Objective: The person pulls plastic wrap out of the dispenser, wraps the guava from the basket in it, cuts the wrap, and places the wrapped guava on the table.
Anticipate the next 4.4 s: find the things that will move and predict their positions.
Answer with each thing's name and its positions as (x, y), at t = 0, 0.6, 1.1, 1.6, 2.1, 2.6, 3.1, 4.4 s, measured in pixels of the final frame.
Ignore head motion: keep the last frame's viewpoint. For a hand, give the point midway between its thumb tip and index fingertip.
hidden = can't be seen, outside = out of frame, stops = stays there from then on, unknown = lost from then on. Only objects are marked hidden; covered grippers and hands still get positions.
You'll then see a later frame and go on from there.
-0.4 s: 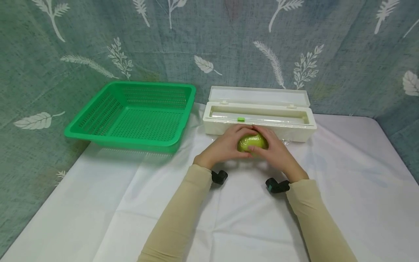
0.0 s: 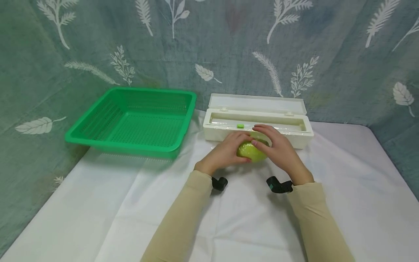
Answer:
clear plastic wrap sheet: (255, 146) (247, 148) (247, 148) (248, 147) (250, 146) (252, 145) (252, 146) (256, 142)
small green slide cutter: (240, 126) hidden hidden hidden hidden (260, 129) (259, 129) (268, 127)
right hand: (244, 134) (229, 125) (230, 126) (237, 125) (237, 127) (243, 126) (242, 127) (257, 126)

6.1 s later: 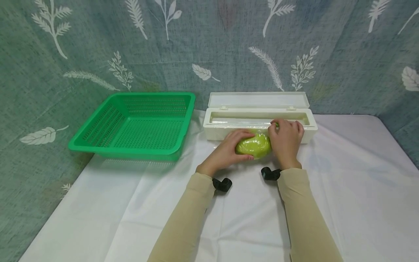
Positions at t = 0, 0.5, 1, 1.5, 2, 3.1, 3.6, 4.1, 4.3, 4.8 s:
right hand: (265, 123) (265, 123) (265, 123) (265, 122) (266, 115) (241, 132) (242, 130) stops

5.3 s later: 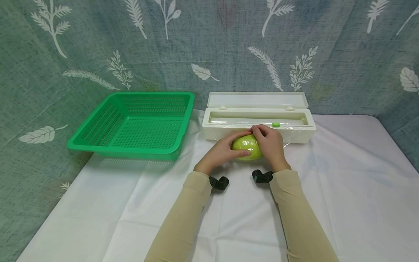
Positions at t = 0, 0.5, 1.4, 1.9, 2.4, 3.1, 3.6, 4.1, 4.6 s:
clear plastic wrap sheet: (250, 142) (250, 142) (251, 142) (252, 142) (251, 142) (253, 143) (255, 142) (260, 141) (263, 140)
right hand: (244, 128) (244, 128) (244, 129) (244, 129) (244, 128) (244, 129) (244, 129) (260, 125) (288, 120)

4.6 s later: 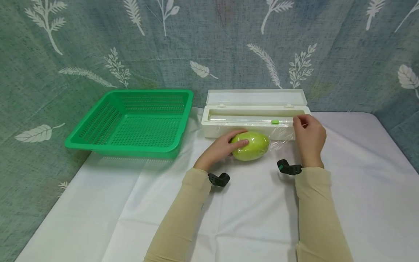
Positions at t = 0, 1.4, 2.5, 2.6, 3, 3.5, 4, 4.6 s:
clear plastic wrap sheet: (262, 138) (262, 139) (263, 140) (263, 140) (265, 143) (263, 141) (258, 145) (252, 147)
small green slide cutter: (275, 122) (295, 122) (307, 123) stops
right hand: (288, 117) (285, 120) (303, 119) (305, 122) (278, 131) (268, 124) (259, 125) (244, 134)

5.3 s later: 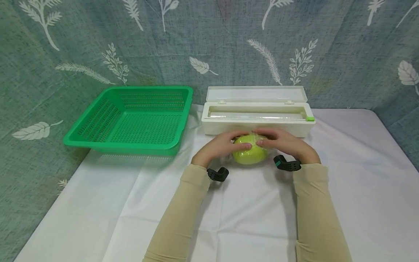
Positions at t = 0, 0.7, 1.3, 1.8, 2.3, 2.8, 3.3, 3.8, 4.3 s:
right hand: (248, 136) (237, 133) (246, 135) (245, 133) (245, 132) (242, 129) stops

